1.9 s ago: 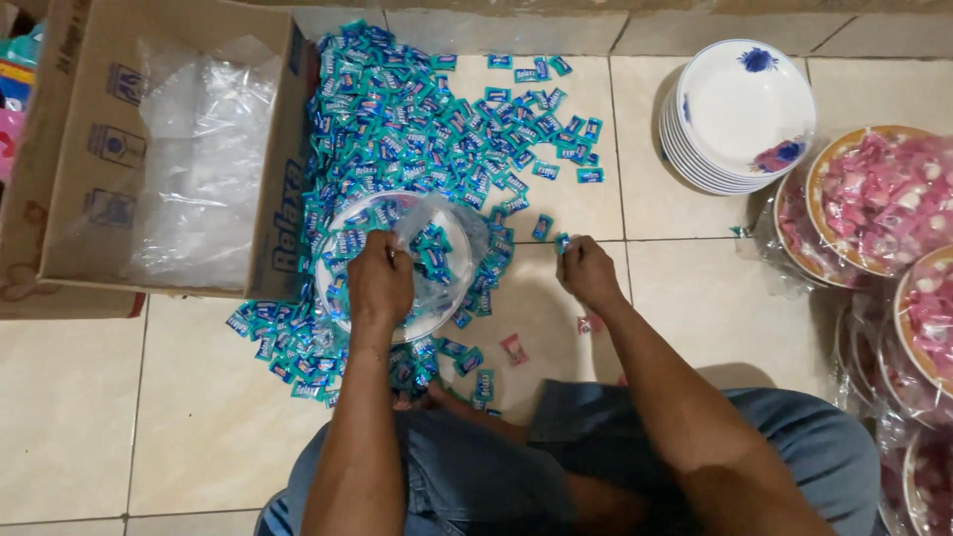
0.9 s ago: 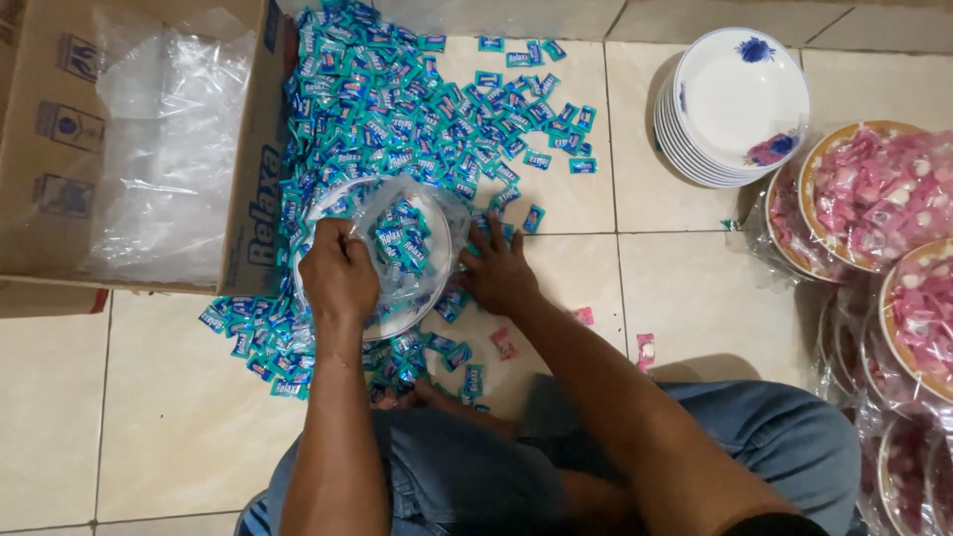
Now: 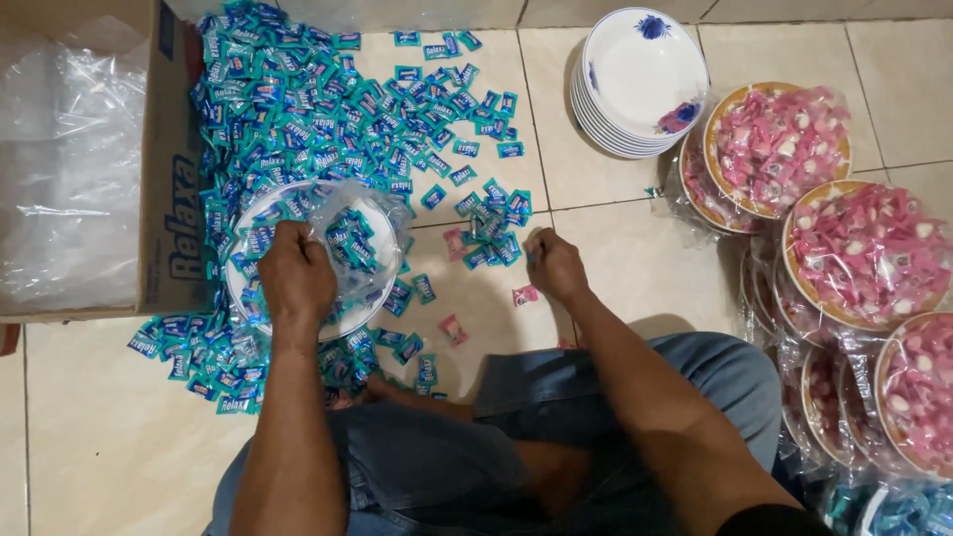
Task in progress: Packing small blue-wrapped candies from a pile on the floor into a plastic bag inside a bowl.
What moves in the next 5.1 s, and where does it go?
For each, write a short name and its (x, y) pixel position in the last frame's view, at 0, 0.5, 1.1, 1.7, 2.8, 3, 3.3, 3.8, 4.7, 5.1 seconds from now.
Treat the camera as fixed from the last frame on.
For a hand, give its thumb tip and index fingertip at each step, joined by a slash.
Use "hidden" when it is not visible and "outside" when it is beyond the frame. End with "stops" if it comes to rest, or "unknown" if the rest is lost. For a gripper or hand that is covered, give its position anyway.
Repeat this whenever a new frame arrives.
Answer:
handful of blue-wrapped candies: (499, 250) (510, 250) (513, 257) (477, 274) hidden hidden hidden hidden hidden hidden
handful of blue-wrapped candies: hidden hidden hidden hidden hidden hidden (517, 210) (554, 235) (526, 233) (494, 241)
right hand: (530, 248)/(530, 247) (515, 250)/(519, 244) (511, 262)/(521, 250) (473, 282)/(476, 268) (318, 235)/(308, 237) (405, 203)/(393, 195) (514, 238)/(514, 228) (569, 221)/(565, 216) (526, 238)/(535, 227) (495, 246)/(497, 234)

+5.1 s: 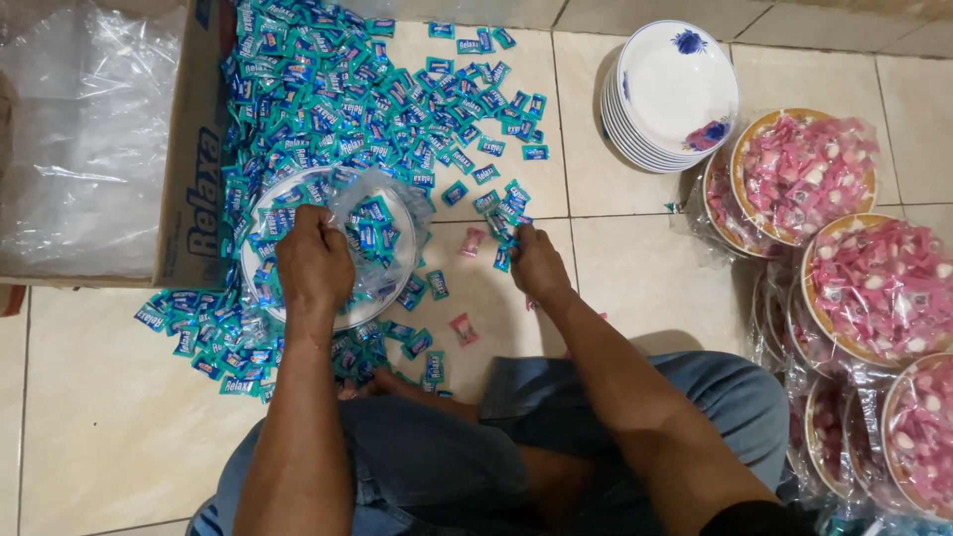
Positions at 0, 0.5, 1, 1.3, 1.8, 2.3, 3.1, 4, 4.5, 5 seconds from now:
handful of blue-wrapped candies: (514, 244) (548, 255) (515, 258) (503, 266) hidden hidden hidden hidden hidden hidden
handful of blue-wrapped candies: hidden hidden hidden hidden (506, 213) (506, 213) (521, 236) (502, 221) (481, 214) (379, 215)
left hand: (325, 227)/(329, 221) (325, 229)/(330, 222) (326, 227)/(331, 220) (321, 225)/(325, 218) (336, 235)/(342, 227) (304, 228)/(309, 216) (321, 226)/(327, 220) stops
right hand: (515, 250)/(517, 238) (546, 255)/(550, 242) (519, 270)/(518, 259) (512, 274)/(510, 258) (357, 210)/(361, 217) (402, 207)/(390, 201) (523, 247)/(524, 236) (499, 230)/(502, 210) (489, 224)/(488, 208) (379, 219)/(373, 199)

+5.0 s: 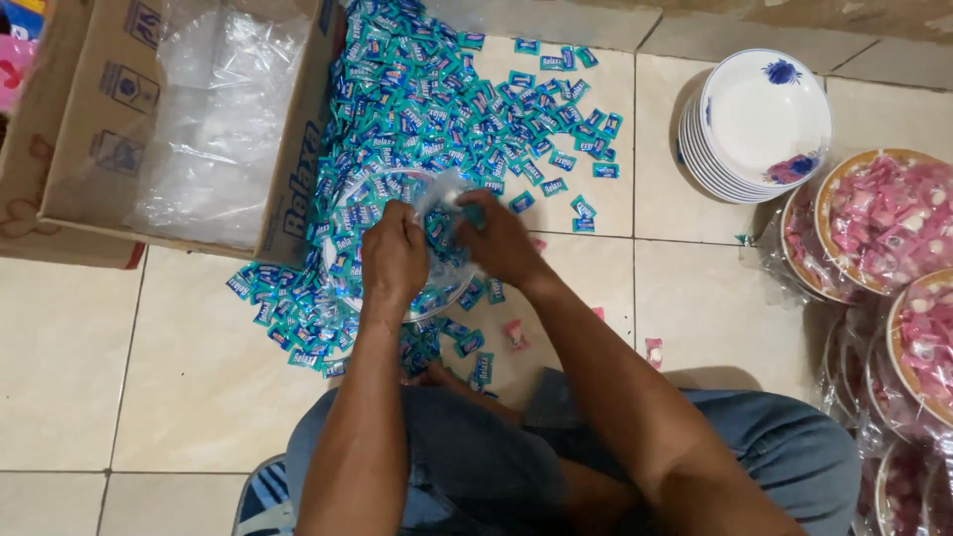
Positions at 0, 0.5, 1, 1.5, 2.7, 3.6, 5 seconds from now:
handful of blue-wrapped candies: hidden (585, 212) (584, 210) (555, 199) (520, 218) hidden hidden
right hand: (458, 223)/(454, 203) (588, 246)/(586, 240) (589, 221)/(591, 198) (574, 223)/(571, 212) (523, 222)/(517, 211) (479, 191)/(467, 190) (543, 173)/(547, 153)

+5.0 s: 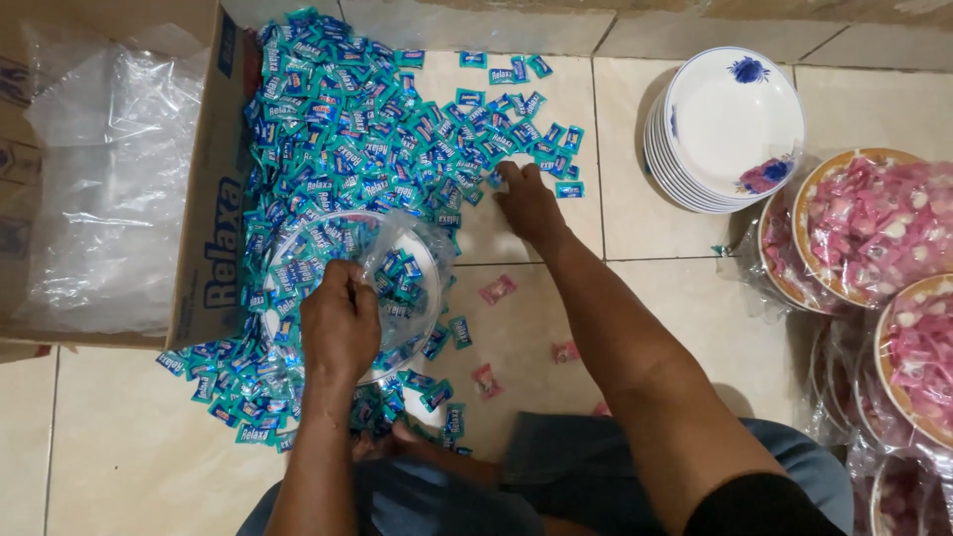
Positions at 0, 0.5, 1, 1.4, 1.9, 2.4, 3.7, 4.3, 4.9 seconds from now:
clear plastic bag: (377, 286) (378, 285) (377, 294) (370, 294) (360, 298) (376, 292) (374, 287) (373, 290) (363, 290)
handful of blue-wrapped candies: (499, 179) (566, 186) (534, 273) (562, 243) hidden hidden hidden hidden hidden
handful of blue-wrapped candies: hidden hidden hidden hidden hidden hidden (581, 227) (543, 217) (507, 239)
left hand: (356, 282)/(362, 278) (358, 281)/(362, 278) (354, 281)/(360, 280) (351, 277)/(357, 275) (337, 283)/(345, 278) (359, 282)/(364, 281) (358, 279)/(363, 278) (343, 278)/(349, 275) (339, 273)/(344, 270)
right hand: (498, 194)/(501, 172) (571, 202)/(575, 183) (540, 258)/(548, 251) (563, 246)/(560, 238) (411, 245)/(398, 240) (565, 232)/(563, 220) (576, 232)/(565, 214) (551, 226)/(550, 216) (512, 224)/(503, 223)

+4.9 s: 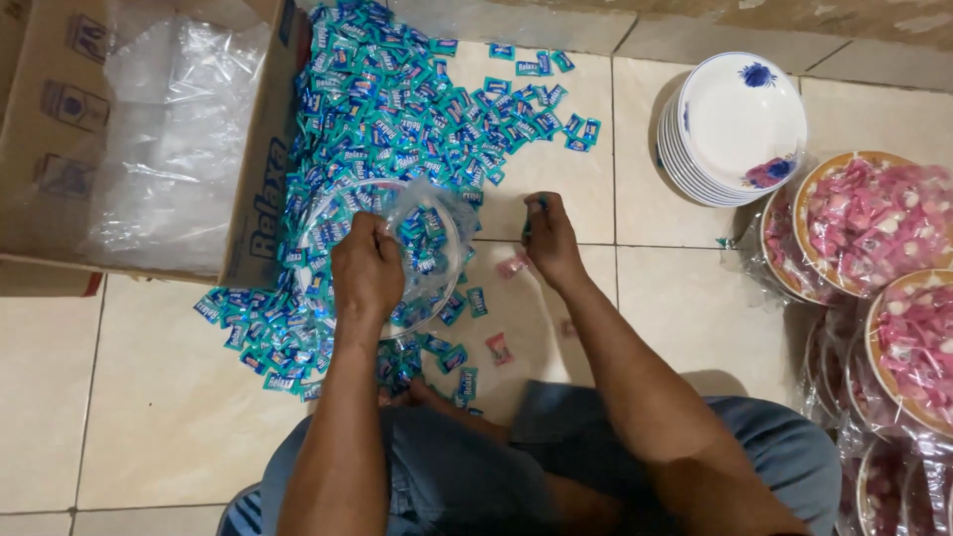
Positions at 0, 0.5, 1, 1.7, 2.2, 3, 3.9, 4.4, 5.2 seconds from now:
white bowl: (377, 261) (377, 261) (366, 263) (358, 262) (360, 266) (365, 262) (440, 285) (531, 364) (557, 429)
clear plastic bag: (399, 252) (390, 261) (379, 252) (362, 248) (367, 252) (380, 255) (451, 286) (599, 426) (626, 431)
handful of blue-wrapped candies: (530, 219) (410, 227) hidden hidden hidden hidden hidden hidden hidden
handful of blue-wrapped candies: hidden hidden (463, 290) (493, 294) (503, 284) (521, 267) hidden hidden hidden
left hand: (379, 234)/(384, 233) (378, 239)/(382, 238) (316, 232)/(324, 230) (298, 234)/(304, 228) (311, 237)/(318, 234) (345, 237)/(351, 234) (420, 273)/(430, 265) (685, 298)/(709, 260) (514, 427)/(513, 391)
right hand: (536, 204)/(527, 204) (402, 212)/(393, 239) (467, 298)/(466, 269) (499, 294)/(494, 285) (467, 306)/(457, 292) (527, 267)/(520, 257) (427, 386)/(487, 295) (628, 387)/(607, 342) (843, 308)/(867, 273)

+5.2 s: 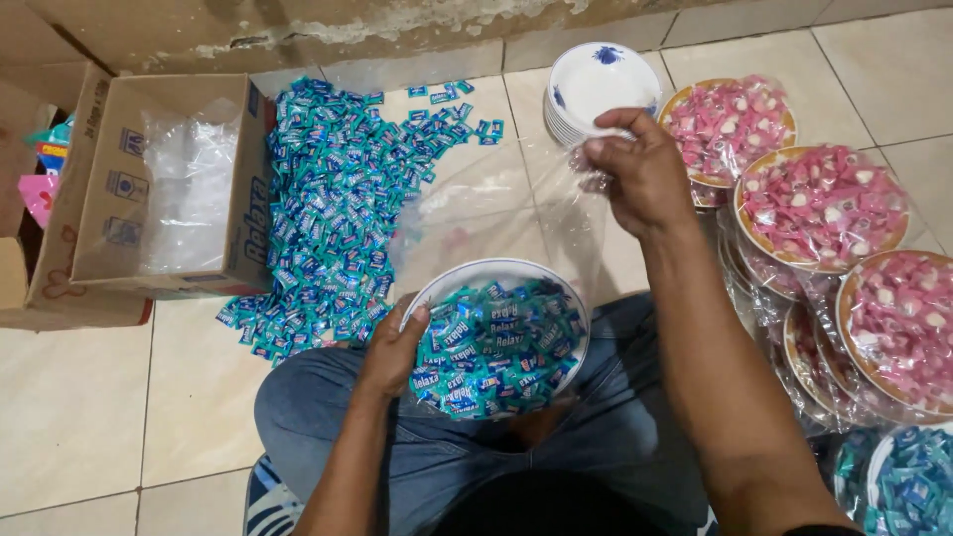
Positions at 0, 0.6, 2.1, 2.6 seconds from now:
white bowl: (496, 338) (498, 344) (510, 286) (657, 293)
clear plastic bag: (499, 283) (498, 338) (514, 292) (653, 302)
left hand: (426, 304)/(431, 289) (423, 305)/(414, 273) (448, 296)/(461, 269) (518, 262)/(547, 270)
right hand: (590, 145)/(601, 121) (503, 234)/(458, 256) (594, 284)/(581, 281) (740, 356)/(726, 336)

